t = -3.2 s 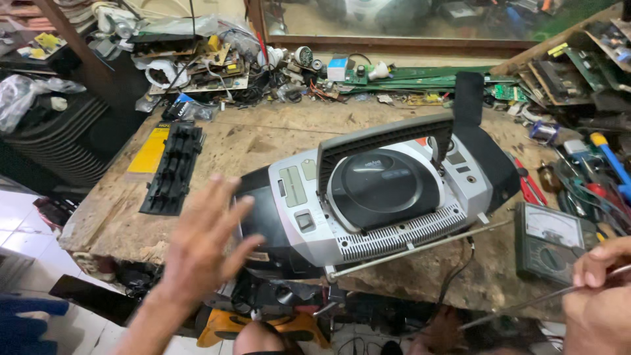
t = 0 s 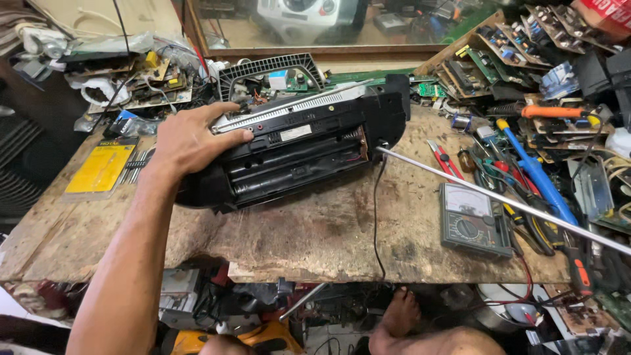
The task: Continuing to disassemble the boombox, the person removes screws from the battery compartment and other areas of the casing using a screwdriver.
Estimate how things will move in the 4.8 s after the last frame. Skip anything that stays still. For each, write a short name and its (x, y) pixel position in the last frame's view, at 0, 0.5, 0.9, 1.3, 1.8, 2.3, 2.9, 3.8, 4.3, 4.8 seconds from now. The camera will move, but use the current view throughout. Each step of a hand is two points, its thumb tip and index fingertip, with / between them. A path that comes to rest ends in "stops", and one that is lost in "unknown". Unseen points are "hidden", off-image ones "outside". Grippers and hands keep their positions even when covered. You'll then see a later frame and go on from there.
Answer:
long red-handled screwdriver: hidden (521, 209) (494, 191) (435, 150) (442, 142) (416, 148) (445, 137) (401, 146) (432, 129) (428, 130)
left hand: (251, 135)/(239, 109) (250, 130)/(239, 102) (251, 129)/(241, 104) (249, 128)/(241, 104) (250, 125)/(238, 106) (251, 129)/(236, 109) (250, 127)/(237, 107) (250, 125)/(238, 107) (249, 121)/(239, 104) (255, 150)/(245, 110)

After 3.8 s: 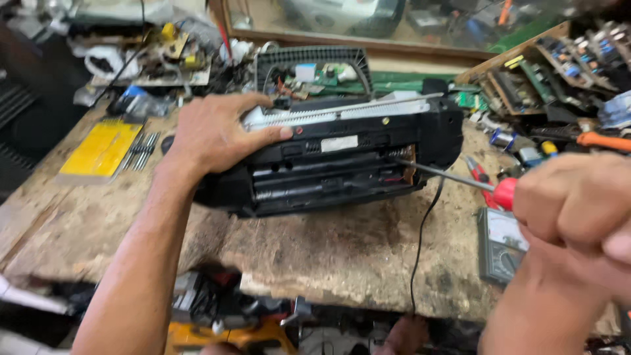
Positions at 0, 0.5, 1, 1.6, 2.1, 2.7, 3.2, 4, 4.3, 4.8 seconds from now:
long red-handled screwdriver: (503, 191) (519, 165) (520, 168) (522, 173) (528, 196) (511, 194) (516, 163) (522, 181) (538, 181) (529, 182)
left hand: (289, 130)/(272, 106) (290, 127)/(273, 103) (291, 160)/(282, 112) (291, 144)/(271, 94) (292, 143)/(273, 95) (291, 142)/(272, 99) (290, 140)/(271, 103) (293, 137)/(273, 102) stops
right hand: (593, 258)/(610, 263) (616, 179)/(598, 174) unknown

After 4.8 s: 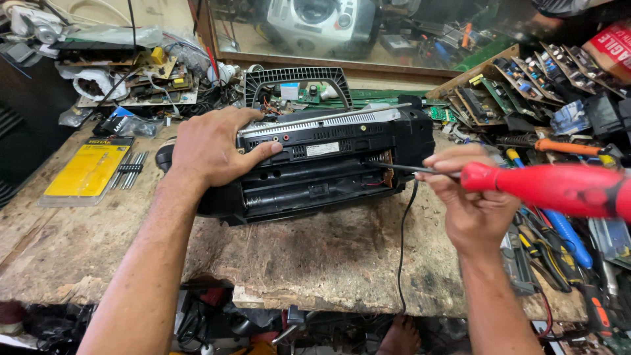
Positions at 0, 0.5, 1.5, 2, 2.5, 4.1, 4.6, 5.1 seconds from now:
long red-handled screwdriver: (488, 177) (492, 165) (496, 171) (554, 185) (617, 244) hidden hidden (423, 192)
right hand: (435, 169)/(440, 166) (440, 167)/(447, 152) (439, 170)/(442, 165) outside/(620, 185) outside unknown

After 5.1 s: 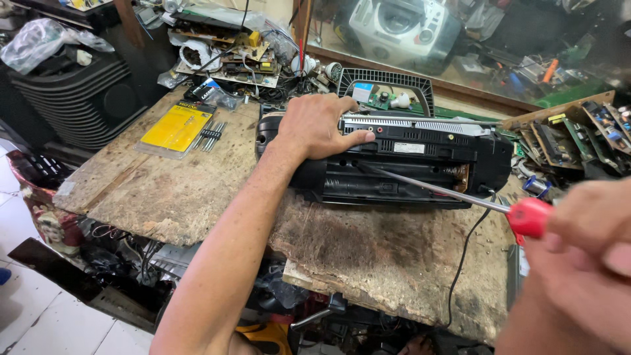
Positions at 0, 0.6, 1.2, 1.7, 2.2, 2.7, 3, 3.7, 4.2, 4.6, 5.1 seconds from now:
black and silver boombox: (389, 156) (381, 154) (383, 149) (385, 150) (380, 153) (374, 152) (376, 155) (369, 157) (368, 164) (402, 156) (426, 151)
long red-handled screwdriver: (513, 211) (451, 153) (441, 166) (432, 177) (435, 133) (444, 146) (441, 146) (489, 147) (531, 122) (517, 137) (482, 99)
left hand: (375, 135)/(355, 109) (375, 131)/(356, 107) (372, 128)/(351, 107) (376, 129)/(351, 109) (377, 131)/(354, 108) (376, 131)/(355, 105) (377, 134)/(359, 109) (372, 126)/(361, 105) (354, 123)/(339, 117) (353, 140)/(348, 106) (381, 104)/(367, 98)
right hand: (535, 245)/(580, 264) (544, 143)/(490, 116) unknown

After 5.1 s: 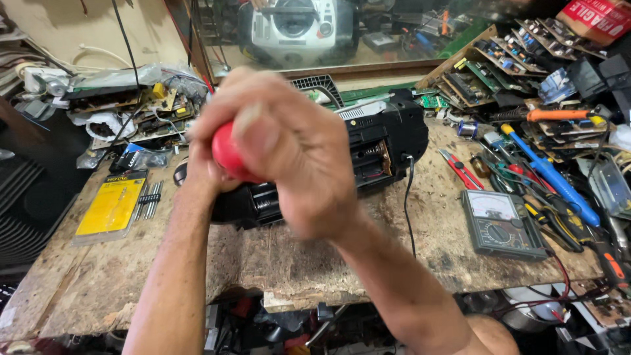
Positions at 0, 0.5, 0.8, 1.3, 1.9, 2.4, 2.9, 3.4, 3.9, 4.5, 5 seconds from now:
black and silver boombox: (320, 156) (326, 153) (314, 157) (298, 168) (299, 168) (298, 168) (312, 152) (304, 161) (303, 160) (306, 164) (306, 165)
long red-handled screwdriver: (235, 150) (255, 162) (274, 153) (240, 160) (240, 161) (288, 151) (276, 187) (330, 144) (329, 170) (402, 144) (408, 157)
left hand: (257, 132)/(248, 127) (214, 165)/(204, 179) (270, 177)/(258, 150) (278, 147)/(260, 127) (279, 148)/(260, 129) (280, 148)/(261, 130) (276, 150)/(265, 130) (278, 153)/(264, 133) (281, 154)/(264, 135) stops
right hand: (247, 134)/(205, 149) (273, 133)/(214, 140) (298, 122)/(233, 141) (281, 124)/(251, 132) (281, 125)/(253, 130) (326, 145)/(263, 113) (264, 190)/(270, 177) (273, 179)/(269, 171) (266, 185)/(268, 172) (337, 162)/(328, 159) (340, 172)/(333, 172)

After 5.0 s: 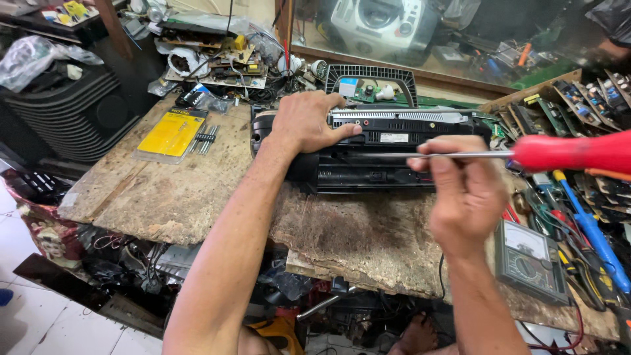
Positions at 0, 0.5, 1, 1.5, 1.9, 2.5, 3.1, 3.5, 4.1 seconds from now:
long red-handled screwdriver: (513, 154) (439, 170) (439, 159) (436, 170) (437, 164) (533, 166) (620, 209) stops
right hand: (437, 152)/(430, 150) (368, 159)/(361, 153) (359, 157)/(358, 147) (358, 158)/(361, 149) (362, 157)/(366, 148) (489, 160)/(504, 142) (612, 201)/(611, 194) (580, 201)/(576, 192) (563, 196)/(566, 184)

